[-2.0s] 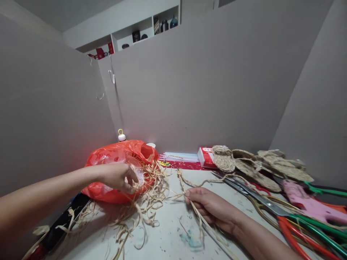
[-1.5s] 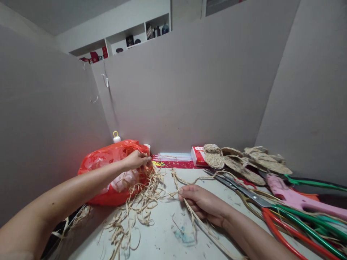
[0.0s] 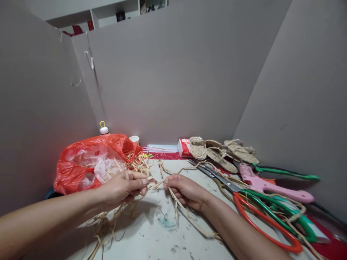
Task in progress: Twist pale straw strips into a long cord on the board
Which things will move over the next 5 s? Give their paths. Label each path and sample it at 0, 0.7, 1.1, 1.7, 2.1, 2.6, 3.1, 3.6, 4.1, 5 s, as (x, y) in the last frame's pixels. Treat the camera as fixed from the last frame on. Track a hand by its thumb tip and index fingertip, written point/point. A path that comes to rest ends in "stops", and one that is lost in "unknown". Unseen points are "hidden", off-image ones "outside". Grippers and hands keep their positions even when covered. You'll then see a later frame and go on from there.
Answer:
pale straw strip: (133, 194) (142, 194) (156, 197) (161, 205) (150, 210) (151, 192) (151, 194) (152, 194) hidden hidden
left hand: (151, 180)/(147, 188) (154, 175)/(147, 186) (171, 186)/(162, 195) (167, 194)/(168, 203) (166, 196)/(164, 195) (152, 184)/(152, 190) (160, 186)/(156, 189) (163, 181)/(158, 186) (159, 182)/(159, 184) (164, 190)/(165, 192)

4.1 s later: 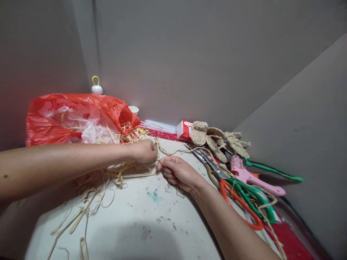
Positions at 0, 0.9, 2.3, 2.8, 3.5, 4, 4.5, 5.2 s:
left hand: (155, 160)/(154, 162) (159, 168)/(160, 169) (157, 158)/(154, 164) (161, 159)/(155, 162) (159, 162)/(158, 167) (160, 160)/(153, 162) (161, 158)/(159, 163) (162, 163)/(160, 168)
right hand: (159, 161)/(161, 168) (159, 160)/(169, 168) (159, 161)/(162, 166) (159, 160)/(161, 166) (163, 164)/(164, 172) (160, 170)/(157, 174) unknown

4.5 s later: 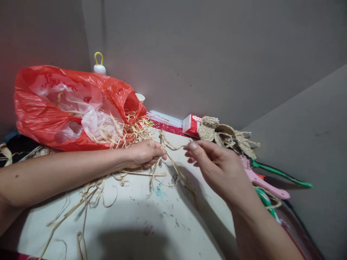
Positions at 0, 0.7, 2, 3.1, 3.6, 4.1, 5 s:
left hand: (168, 152)/(165, 158) (169, 158)/(166, 163) (161, 173)/(157, 178) (169, 159)/(166, 159) (167, 156)/(170, 154) (163, 154)/(165, 155) (160, 158)/(164, 157)

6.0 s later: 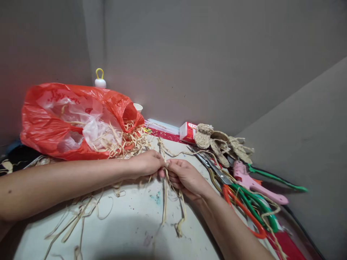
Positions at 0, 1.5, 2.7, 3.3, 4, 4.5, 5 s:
left hand: (165, 164)/(163, 171) (163, 166)/(158, 169) (164, 165)/(163, 169) (165, 164)/(159, 167) (166, 163)/(160, 170) (163, 161)/(156, 167) (166, 159)/(158, 164)
right hand: (163, 164)/(170, 171) (160, 174)/(161, 186) (153, 211)/(161, 214) (162, 165)/(168, 173) (163, 165)/(170, 176) (162, 162)/(166, 172) (162, 161)/(166, 162)

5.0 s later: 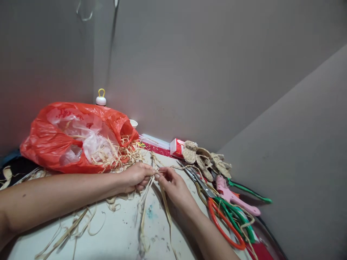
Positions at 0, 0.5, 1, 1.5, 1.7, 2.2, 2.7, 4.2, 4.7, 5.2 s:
twisted pale straw cord: (156, 173) (157, 176) (158, 176) (157, 177) (156, 176) (156, 176) (156, 175) (157, 183) stops
left hand: (159, 173)/(152, 177) (162, 177)/(153, 179) (165, 176)/(156, 179) (160, 179)/(154, 185) (156, 179)/(152, 185) (155, 182)/(158, 187) (154, 172)/(156, 174) (157, 182)/(152, 187) (158, 180)/(151, 182) (161, 179)/(157, 185)
right hand: (156, 175)/(158, 176) (156, 177)/(162, 187) (159, 176)/(167, 186) (157, 176)/(164, 187) (156, 178)/(159, 187) (155, 176)/(163, 186) (157, 176)/(160, 182) (159, 184)/(163, 193) (154, 188)/(156, 200) (141, 220)/(149, 232)

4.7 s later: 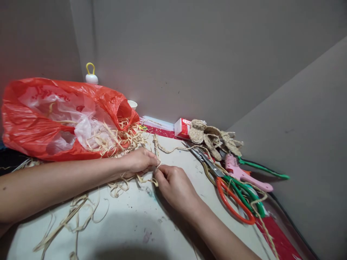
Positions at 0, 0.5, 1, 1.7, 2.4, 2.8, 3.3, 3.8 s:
twisted pale straw cord: (158, 165) (160, 164) (160, 161) (159, 162) (159, 161) (162, 159) (160, 165) (161, 167)
left hand: (161, 164)/(154, 167) (165, 163)/(161, 169) (168, 163)/(159, 171) (157, 165)/(153, 171) (158, 172)/(160, 174) (159, 160)/(159, 160) (158, 165)/(157, 173) (164, 164)/(161, 174)
right hand: (158, 172)/(161, 184) (145, 207)/(154, 218) (153, 169)/(152, 168) (161, 164)/(169, 173) (157, 160)/(163, 174) (159, 160)/(163, 168) (159, 166)/(161, 173) (160, 167)/(161, 177)

